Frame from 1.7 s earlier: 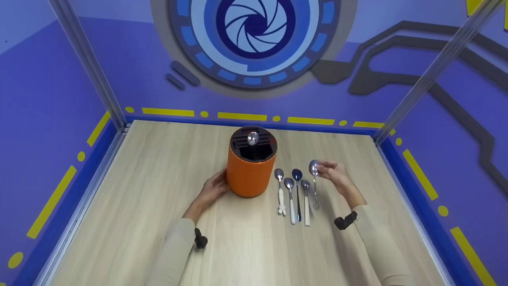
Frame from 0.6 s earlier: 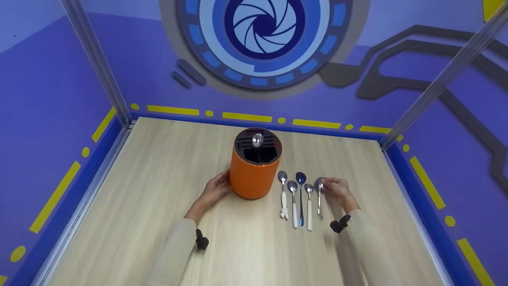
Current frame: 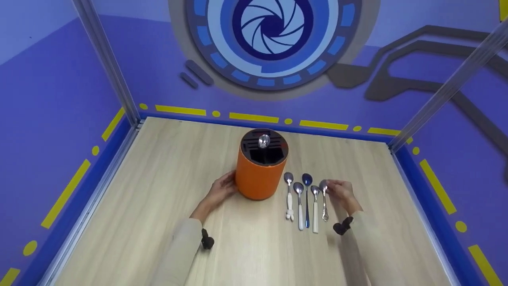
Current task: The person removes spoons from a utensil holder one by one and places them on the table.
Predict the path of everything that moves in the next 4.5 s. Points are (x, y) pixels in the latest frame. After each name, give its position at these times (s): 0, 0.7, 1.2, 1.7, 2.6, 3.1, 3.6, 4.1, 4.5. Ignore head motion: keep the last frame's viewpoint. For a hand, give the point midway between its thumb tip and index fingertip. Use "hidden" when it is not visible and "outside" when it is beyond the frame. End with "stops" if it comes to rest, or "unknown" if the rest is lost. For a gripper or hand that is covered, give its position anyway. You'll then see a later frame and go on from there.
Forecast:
silver spoon with ornate handle: (325, 199) (326, 195) (331, 209) stops
right hand: (329, 185) (330, 186) (334, 185) (331, 173) (312, 152) (289, 146) (278, 142) (271, 142) (269, 144)

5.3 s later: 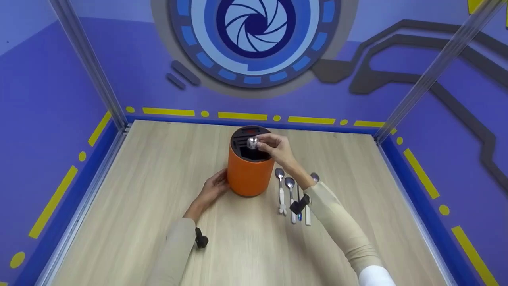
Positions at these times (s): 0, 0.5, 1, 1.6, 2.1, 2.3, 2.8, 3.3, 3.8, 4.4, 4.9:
spoon with brown handle: (252, 145) (252, 148) (252, 148) (256, 146) (259, 146) (260, 145) (265, 143) (271, 141) (282, 146) (293, 151) (304, 156)
right hand: (259, 144) (259, 147) (259, 146) (264, 142) (269, 139) (271, 138) (278, 134) (286, 131) (295, 132) (306, 136) (315, 140)

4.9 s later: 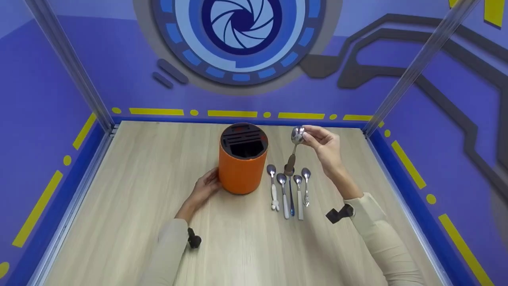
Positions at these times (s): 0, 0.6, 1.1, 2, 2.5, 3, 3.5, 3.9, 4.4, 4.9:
spoon with brown handle: (294, 152) (300, 160) (301, 168) (307, 177) (314, 182) (317, 187) (321, 190) (319, 193) (320, 198) (318, 202)
right hand: (305, 135) (308, 142) (308, 147) (311, 155) (318, 160) (322, 165) (324, 168) (323, 171) (322, 175) (321, 179)

